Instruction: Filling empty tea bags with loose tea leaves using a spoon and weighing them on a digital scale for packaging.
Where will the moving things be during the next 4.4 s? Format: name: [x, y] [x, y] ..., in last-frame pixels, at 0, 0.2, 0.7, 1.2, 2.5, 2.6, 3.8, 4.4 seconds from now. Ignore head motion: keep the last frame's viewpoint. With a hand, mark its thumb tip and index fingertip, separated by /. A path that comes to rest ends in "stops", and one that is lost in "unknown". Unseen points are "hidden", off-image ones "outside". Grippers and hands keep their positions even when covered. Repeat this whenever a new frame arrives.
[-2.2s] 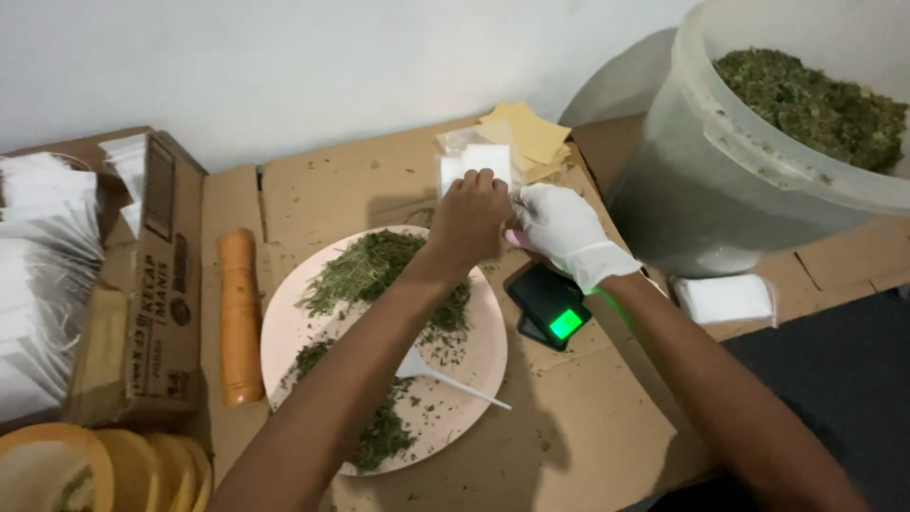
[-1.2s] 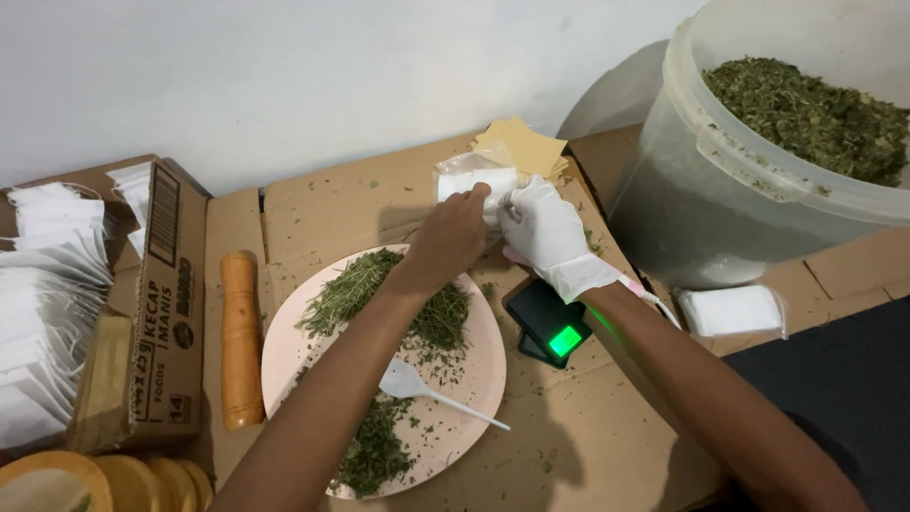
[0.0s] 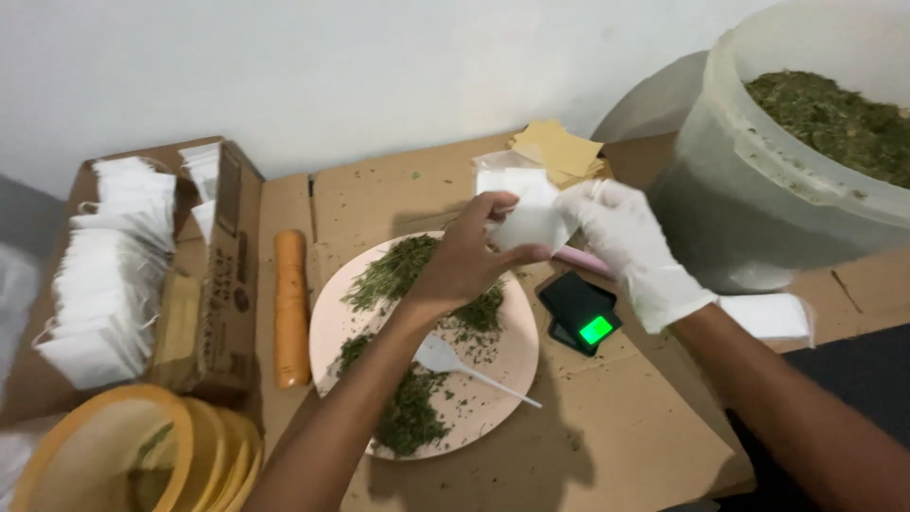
white tea bag: [529, 226] [460, 282] [417, 326] [424, 319] [417, 313] [415, 310] [430, 338] [436, 341]
left hand: [555, 252]/[516, 202] [483, 280]/[459, 264] [425, 323]/[422, 315] [419, 317]/[421, 288] [407, 308]/[416, 297] [403, 303]/[413, 294] [427, 324]/[439, 321] [451, 360]/[452, 315]
right hand: [557, 209]/[558, 205] [469, 265]/[473, 255] [437, 312]/[439, 310] [452, 313]/[447, 320] [443, 311]/[433, 291] [441, 314]/[429, 295] [426, 367]/[416, 338] [435, 356]/[422, 335]

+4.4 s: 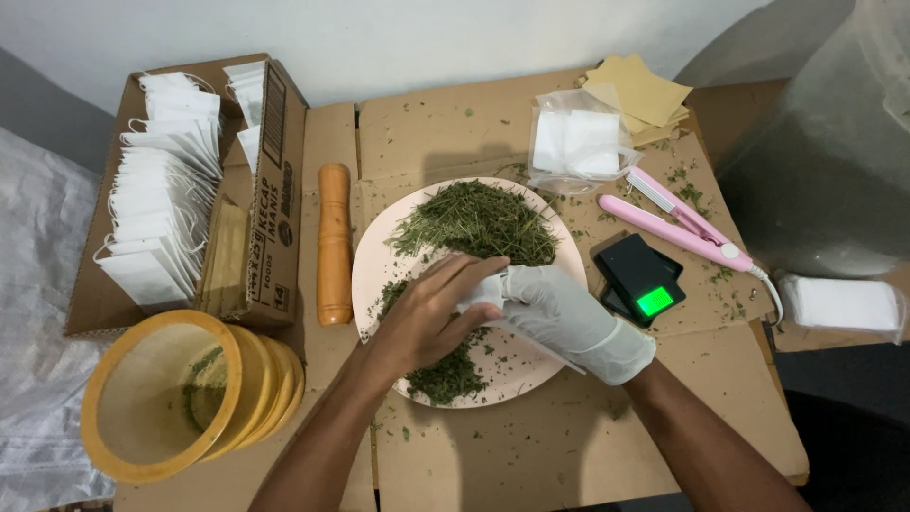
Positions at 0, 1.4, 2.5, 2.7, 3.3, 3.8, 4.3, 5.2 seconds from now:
white tea bag: [483, 293] [408, 252] [402, 263] [403, 263] [406, 265] [408, 264] [419, 271] [415, 270]
white plastic spoon: [529, 340] [492, 259] [474, 270] [480, 261] [479, 297] [506, 263] [502, 227] [458, 233]
left hand: [500, 316]/[503, 268] [417, 277]/[407, 231] [418, 283]/[409, 235] [418, 281]/[408, 236] [419, 284]/[412, 239] [424, 287]/[409, 238] [441, 296]/[426, 244] [427, 295]/[420, 242]
right hand: [481, 309]/[469, 285] [484, 290]/[474, 254] [481, 267]/[466, 267] [486, 258]/[481, 265] [476, 291]/[467, 298] [511, 245]/[498, 259] [513, 210]/[499, 213] [437, 242]/[463, 289]

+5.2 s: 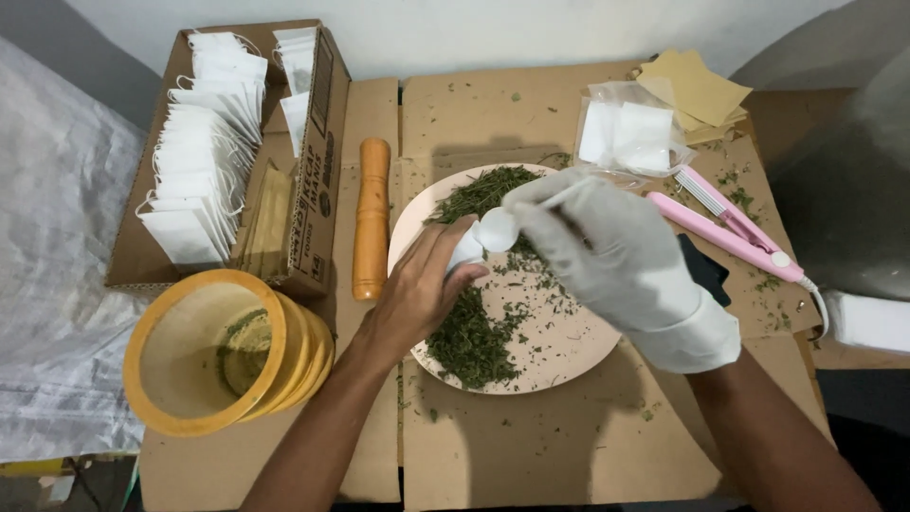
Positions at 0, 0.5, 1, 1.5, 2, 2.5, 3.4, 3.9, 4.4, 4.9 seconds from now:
white plastic spoon: [540, 206] [577, 216] [562, 292] [535, 272] [590, 227] [560, 210] [536, 221] [539, 258] [527, 283] [558, 263]
right hand: [507, 216]/[527, 268] [592, 203]/[572, 201] [558, 265]/[560, 284] [536, 254]/[520, 269] [600, 207]/[578, 214] [562, 190]/[546, 202] [512, 221]/[503, 216] [551, 238]/[538, 257] [535, 262]/[526, 280] [576, 233]/[557, 250]

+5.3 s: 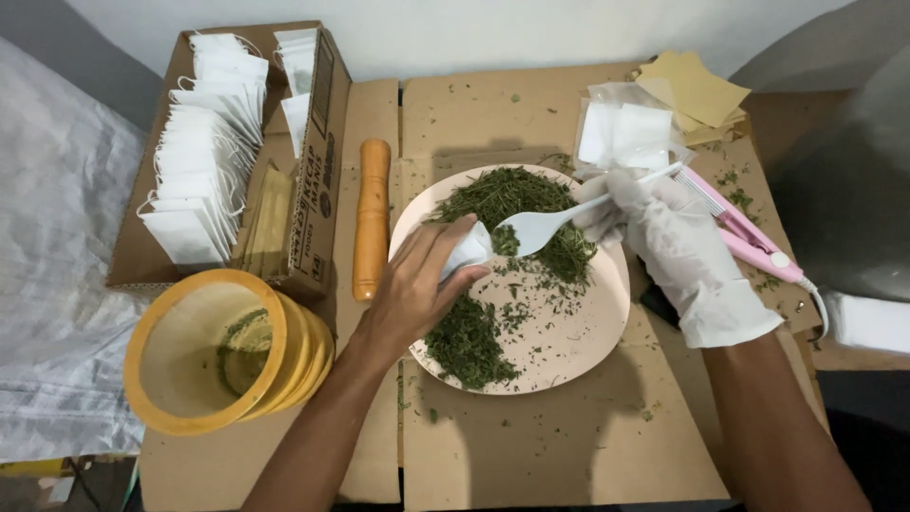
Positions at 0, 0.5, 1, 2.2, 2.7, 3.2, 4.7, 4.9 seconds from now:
white plastic spoon: [580, 209] [558, 208] [500, 226] [511, 300] [507, 316] [537, 298] [554, 278] [556, 273]
right hand: [616, 174]/[579, 198] [574, 187]/[554, 200] [488, 218]/[499, 245] [511, 268]/[500, 290] [510, 291]/[499, 314] [551, 270]/[539, 287] [565, 258]/[549, 270] [566, 256]/[546, 264]

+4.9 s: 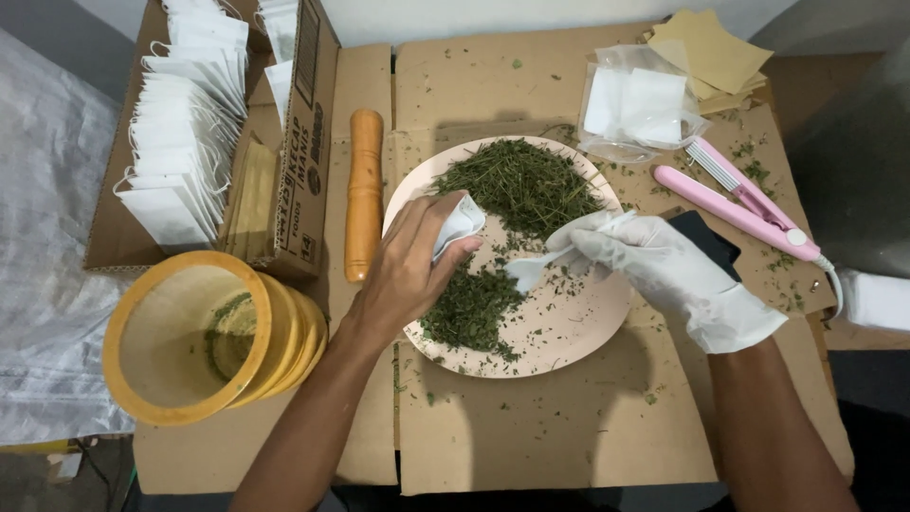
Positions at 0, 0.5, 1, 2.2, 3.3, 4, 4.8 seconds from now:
white plastic spoon: [560, 253] [559, 254] [580, 184] [548, 259] [591, 198] [584, 214] [576, 231]
left hand: [475, 243]/[464, 197] [476, 243]/[465, 196] [474, 255]/[463, 196] [476, 246]/[462, 197] [479, 261]/[469, 202] [485, 264]/[473, 202] [471, 240]/[449, 176]
right hand: [571, 236]/[550, 244] [578, 225]/[555, 240] [614, 153]/[577, 171] [558, 232]/[543, 247] [629, 174]/[590, 185] [508, 257]/[525, 236] [613, 232]/[600, 224]

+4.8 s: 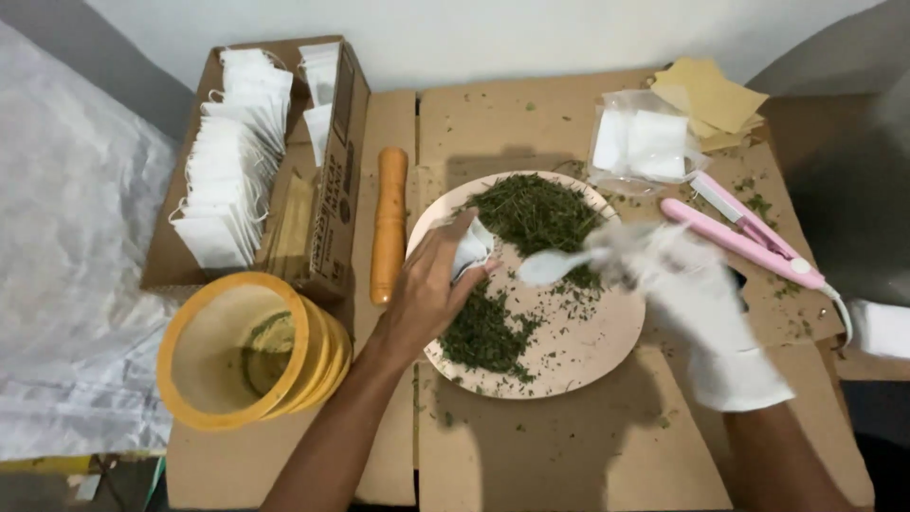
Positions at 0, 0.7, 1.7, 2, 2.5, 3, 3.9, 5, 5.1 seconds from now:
white tea bag: [472, 247] [493, 269] [493, 262] [493, 264] [494, 260] [500, 262] [518, 263] [514, 275] [516, 276]
white plastic spoon: [586, 257] [572, 341] stops
left hand: [489, 267]/[470, 209] [508, 290]/[502, 237] [505, 283]/[494, 230] [510, 287]/[503, 235] [507, 279]/[494, 227] [496, 273]/[494, 248] [499, 267]/[498, 264] [502, 280]/[492, 287] [503, 280]/[495, 290]
right hand: [621, 259]/[608, 252] [587, 320]/[575, 286] [556, 233]/[552, 212] [497, 277]/[501, 262] [559, 238]/[556, 220] [524, 261]/[526, 245] [494, 284]/[493, 267] [510, 287]/[509, 273] [501, 287]/[502, 271]

